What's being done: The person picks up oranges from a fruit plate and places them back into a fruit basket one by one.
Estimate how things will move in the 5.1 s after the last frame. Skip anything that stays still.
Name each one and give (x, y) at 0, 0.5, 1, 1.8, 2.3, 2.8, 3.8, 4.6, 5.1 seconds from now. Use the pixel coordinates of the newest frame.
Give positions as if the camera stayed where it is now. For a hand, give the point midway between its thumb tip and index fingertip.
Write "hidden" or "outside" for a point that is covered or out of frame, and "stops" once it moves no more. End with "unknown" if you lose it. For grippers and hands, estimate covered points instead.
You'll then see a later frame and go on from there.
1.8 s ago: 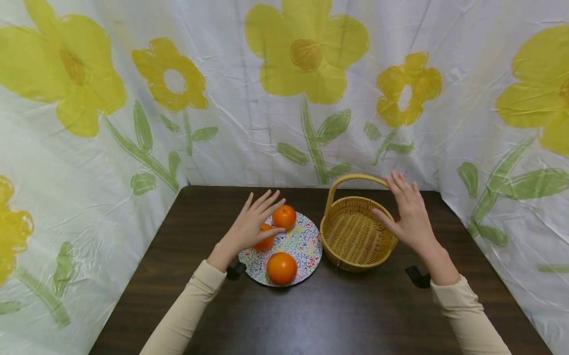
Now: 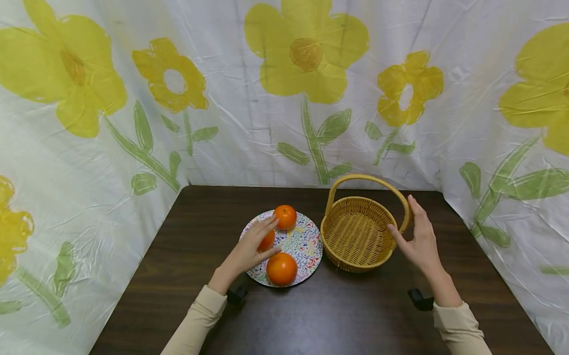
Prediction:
large orange: (282, 269) (282, 269) (282, 269) (282, 269) (282, 269) (282, 269) (283, 267) (291, 259) (296, 257)
left hand: (275, 236) (275, 242) (275, 247) (277, 256) (280, 261) (282, 266) (284, 266) (292, 258) (297, 256)
right hand: (396, 213) (398, 218) (399, 223) (393, 231) (391, 235) stops

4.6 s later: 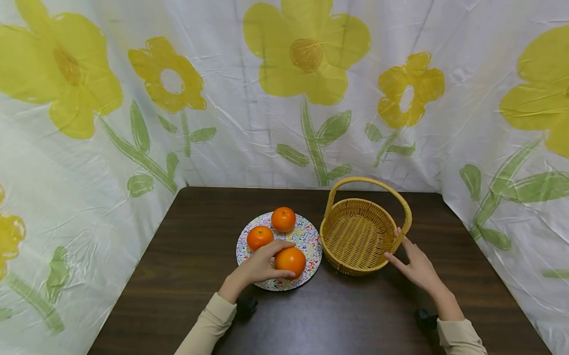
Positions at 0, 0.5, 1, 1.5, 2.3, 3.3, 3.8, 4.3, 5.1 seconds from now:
large orange: (290, 262) (295, 261) (302, 256) (310, 252) (317, 245) (324, 238) (328, 235) (333, 232) (337, 230)
left hand: (291, 262) (296, 260) (304, 255) (312, 252) (320, 246) (328, 238) (332, 234) (337, 233) (341, 231)

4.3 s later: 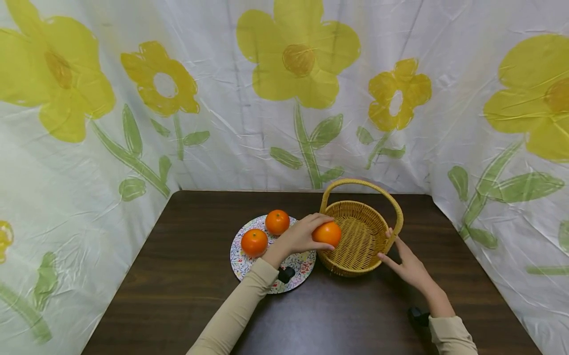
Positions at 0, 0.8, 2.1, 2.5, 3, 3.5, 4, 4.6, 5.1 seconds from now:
large orange: (326, 234) (330, 232) (334, 232) stops
left hand: (331, 234) (334, 232) (338, 233) (340, 232) (341, 230) (338, 229) (330, 227) (323, 228) (315, 227)

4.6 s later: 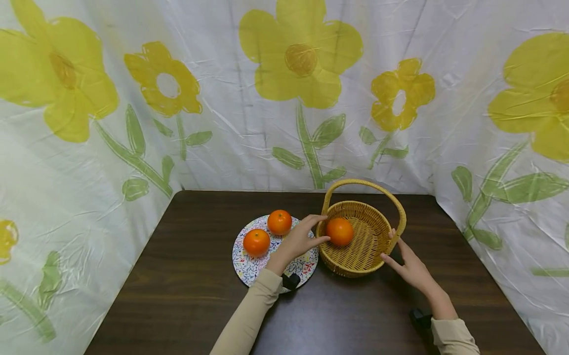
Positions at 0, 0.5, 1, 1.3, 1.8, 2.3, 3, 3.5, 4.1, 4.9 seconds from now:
left hand: (326, 228) (317, 228) (313, 228) (311, 229) (305, 230) (299, 232) (292, 233) (284, 233) (279, 233) (270, 235)

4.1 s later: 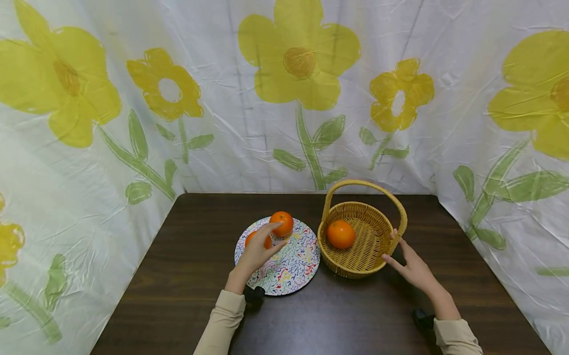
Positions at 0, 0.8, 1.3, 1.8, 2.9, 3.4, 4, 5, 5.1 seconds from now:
orange: (259, 244) (259, 244) (259, 244) (259, 244) (260, 245) (263, 244) (269, 244) (283, 244) (285, 244)
left hand: (280, 234) (271, 237) (266, 237) (262, 238) (261, 241) (265, 241) (271, 242) (285, 244) (287, 243)

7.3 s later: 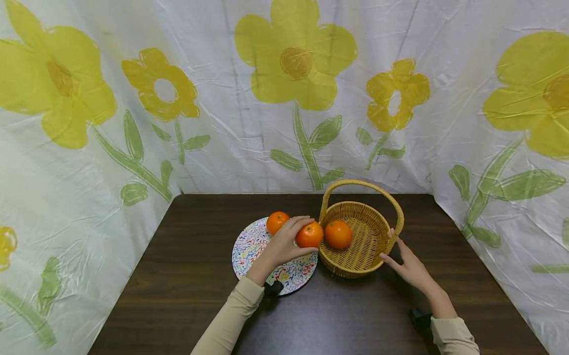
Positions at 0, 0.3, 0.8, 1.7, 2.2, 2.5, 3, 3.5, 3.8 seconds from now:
orange: (309, 236) (313, 235) (320, 236) (336, 241) (343, 244) (345, 245) (350, 246) (355, 247) (356, 247)
left hand: (313, 236) (316, 236) (325, 237) (340, 243) (348, 244) (350, 246) (355, 248) (360, 248) (361, 248)

